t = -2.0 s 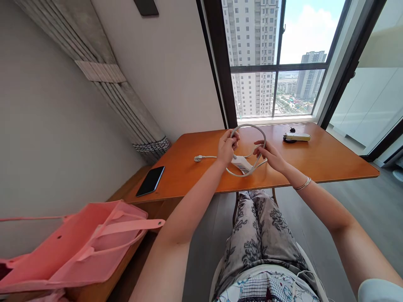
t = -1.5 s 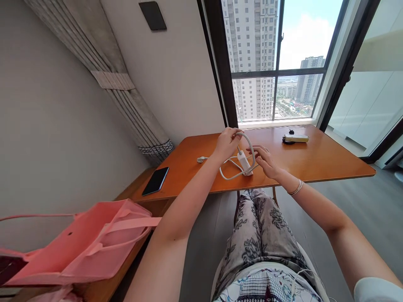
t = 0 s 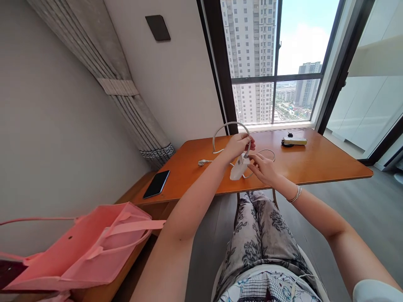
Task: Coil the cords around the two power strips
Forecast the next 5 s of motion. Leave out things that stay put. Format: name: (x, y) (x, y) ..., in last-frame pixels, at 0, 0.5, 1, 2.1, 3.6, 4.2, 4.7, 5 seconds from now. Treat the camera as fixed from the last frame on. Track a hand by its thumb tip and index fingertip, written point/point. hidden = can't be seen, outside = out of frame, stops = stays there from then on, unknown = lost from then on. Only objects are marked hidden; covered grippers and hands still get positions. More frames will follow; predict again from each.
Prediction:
white power strip with white cord: (240, 167) (244, 183) (247, 177) (247, 185) (253, 185) (249, 173) (243, 174) (244, 179)
left hand: (255, 136)/(253, 142) (268, 153)/(262, 163) (248, 135)/(248, 147) (251, 140)/(253, 158) (242, 140)/(241, 154) (221, 127)/(230, 141) (229, 133)/(230, 145) (240, 140)/(239, 150)
right hand: (248, 163)/(247, 158) (257, 144)/(259, 133) (252, 157)/(253, 155) (253, 145)/(251, 141) (268, 146)/(261, 147) (259, 170)/(255, 166) (260, 168)/(255, 164) (256, 168)/(254, 168)

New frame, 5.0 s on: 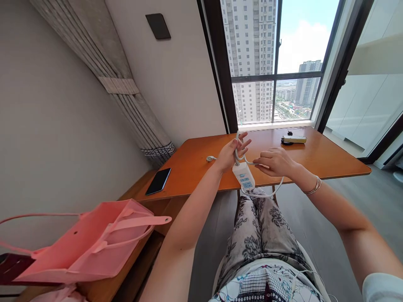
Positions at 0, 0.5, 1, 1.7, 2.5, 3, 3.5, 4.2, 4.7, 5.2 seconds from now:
white power strip with white cord: (244, 175) (249, 191) (246, 194) (249, 193) (246, 171) (243, 171) (243, 185) (244, 194) (250, 191) (251, 192)
left hand: (240, 137)/(239, 147) (254, 146)/(258, 159) (247, 142)/(243, 157) (251, 141)/(248, 158) (231, 132)/(231, 147) (244, 140)/(240, 149) (252, 147)/(252, 156) (247, 144)/(243, 158) (248, 147)/(252, 153) (251, 145)/(250, 159)
right hand: (255, 165)/(254, 165) (245, 158)/(246, 149) (261, 148)/(256, 150) (261, 137)/(259, 152) (260, 171)/(260, 161) (261, 169)/(252, 164) (249, 161)/(252, 158) (260, 156)/(254, 154) (262, 142)/(258, 151) (261, 142)/(264, 154)

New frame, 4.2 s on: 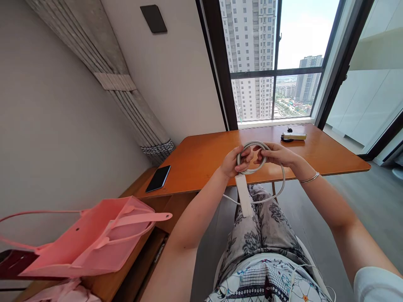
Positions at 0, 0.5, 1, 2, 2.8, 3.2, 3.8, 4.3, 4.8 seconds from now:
white power strip with white cord: (244, 191) (250, 188) (251, 189) (245, 172) (246, 197) (249, 197) (249, 176) stops
left hand: (247, 141)/(242, 155) (248, 144)/(252, 150) (251, 142)/(250, 156) (235, 131)/(239, 137) (254, 144)/(267, 167) (251, 145)/(251, 159) (243, 137)/(245, 142) (244, 138)/(243, 148) (242, 140)/(240, 149)
right hand: (260, 153)/(254, 151) (262, 139)/(258, 148) (261, 139)/(264, 151) (268, 166)/(264, 163) (244, 157)/(247, 147) (257, 141)/(254, 148) (255, 152)/(250, 164) (254, 153)/(252, 159) (255, 152)/(252, 154)

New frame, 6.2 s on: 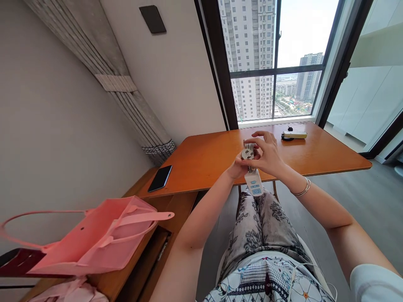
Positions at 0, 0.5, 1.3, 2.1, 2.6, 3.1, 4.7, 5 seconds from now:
white power strip with white cord: (253, 180) (253, 184) (252, 180) (265, 151) (267, 153) (268, 155) (263, 152) (267, 153)
left hand: (242, 148)/(254, 151) (245, 152)/(245, 151) (251, 142)/(248, 139) (252, 149)/(249, 146) (261, 159)/(253, 154) (245, 142)/(258, 155) (259, 146)/(259, 155) (265, 149)/(264, 157)
right hand: (239, 160)/(242, 143) (259, 144)/(257, 136) (270, 137)/(258, 142) (278, 138)/(266, 145) (277, 137)/(264, 145) (265, 138)/(264, 149) (266, 150)/(266, 153) (270, 150)/(272, 157)

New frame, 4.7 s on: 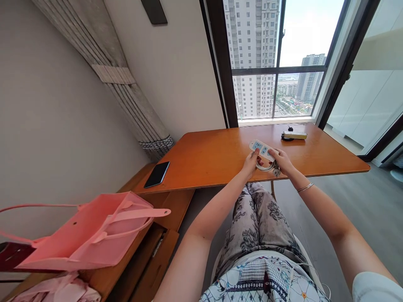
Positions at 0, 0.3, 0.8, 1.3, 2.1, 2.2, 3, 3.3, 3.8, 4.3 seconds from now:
white power strip with white cord: (263, 152) (267, 153) (294, 147) (303, 148) stops
left hand: (259, 146)/(259, 154) (265, 149)/(264, 157) (245, 156)/(244, 156) (239, 161)/(241, 160) stops
right hand: (266, 149)/(266, 153) (270, 150)/(271, 157) (297, 144)/(298, 149) (307, 144)/(309, 148) (267, 152)/(268, 147) (261, 155)/(264, 150) (258, 161)/(260, 156) stops

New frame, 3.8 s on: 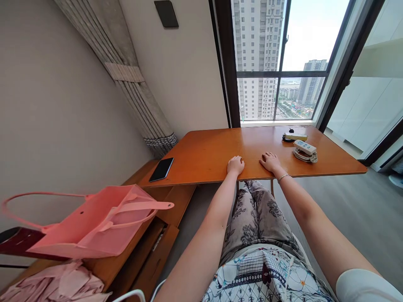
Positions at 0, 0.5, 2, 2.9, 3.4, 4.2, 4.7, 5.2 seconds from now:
white power strip with white cord: (305, 149) (305, 149) (305, 149) (305, 149) (305, 149) (305, 148) (289, 144) (271, 140)
right hand: (259, 160)/(261, 156) (259, 160)/(262, 156) (259, 160)/(261, 157) (260, 160)/(261, 157) (263, 155)/(263, 151) (304, 151)/(310, 147) unknown

